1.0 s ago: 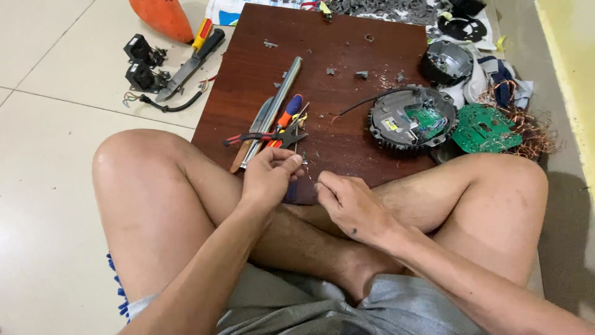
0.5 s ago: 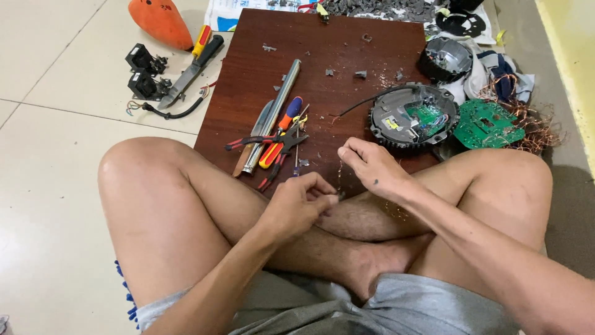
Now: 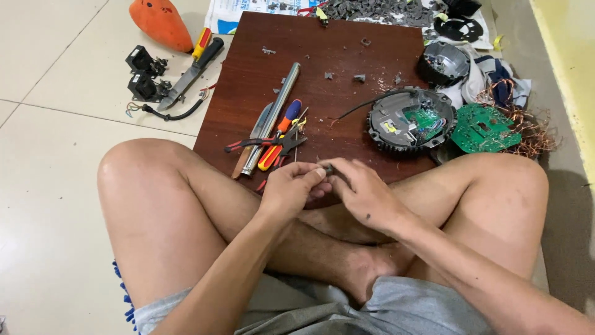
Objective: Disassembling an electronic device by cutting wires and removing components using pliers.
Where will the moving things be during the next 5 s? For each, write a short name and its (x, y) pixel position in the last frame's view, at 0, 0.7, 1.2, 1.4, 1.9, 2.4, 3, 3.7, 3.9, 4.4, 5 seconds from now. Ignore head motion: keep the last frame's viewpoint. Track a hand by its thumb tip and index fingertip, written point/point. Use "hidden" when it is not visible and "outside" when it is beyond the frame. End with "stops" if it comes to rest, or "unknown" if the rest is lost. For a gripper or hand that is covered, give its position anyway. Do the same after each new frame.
thin kinked copper wire: (361, 200) (397, 238) (409, 261) (418, 252) (411, 259) (394, 255) (394, 255) (338, 175) (394, 169) (393, 160) (371, 151)
small dark gray coil core: (328, 170) (337, 174) (319, 174) (339, 186) (307, 141) (340, 132) (342, 129) (321, 168) (329, 169) (328, 177) (341, 168)
left hand: (323, 171)/(320, 169) (329, 181)/(331, 177) (316, 177)/(315, 172) (332, 191)/(334, 185) (305, 145)/(301, 142) (382, 184)/(362, 166) (358, 158)/(356, 167) (318, 165)/(317, 164) (325, 173)/(322, 168) (324, 177)/(324, 175) (333, 167)/(333, 166)
right hand: (330, 179)/(318, 167) (344, 156)/(350, 171) (336, 179)/(342, 192) (343, 156)/(346, 171) (337, 168)/(330, 183) (359, 151)/(354, 164) (351, 153)/(337, 161) (354, 171)/(343, 160) (337, 172)/(334, 184) (336, 179)/(337, 190) (344, 169)/(344, 182)

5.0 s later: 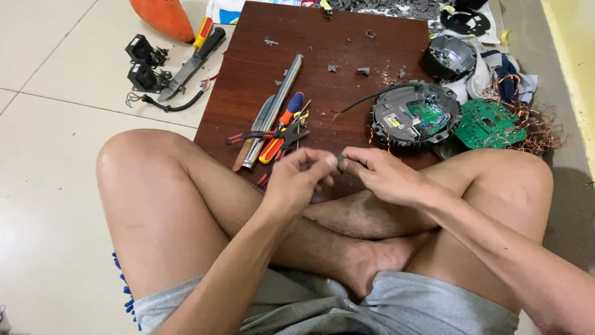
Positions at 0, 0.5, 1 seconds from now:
thin kinked copper wire: (374, 144) (339, 163) (332, 178)
small dark gray coil core: (342, 162) (342, 184) (327, 163)
left hand: (334, 160)/(334, 160) (332, 190)/(333, 186) (327, 159)/(325, 158)
right hand: (346, 163)/(346, 176) (350, 154)/(354, 170) (339, 194)/(342, 208)

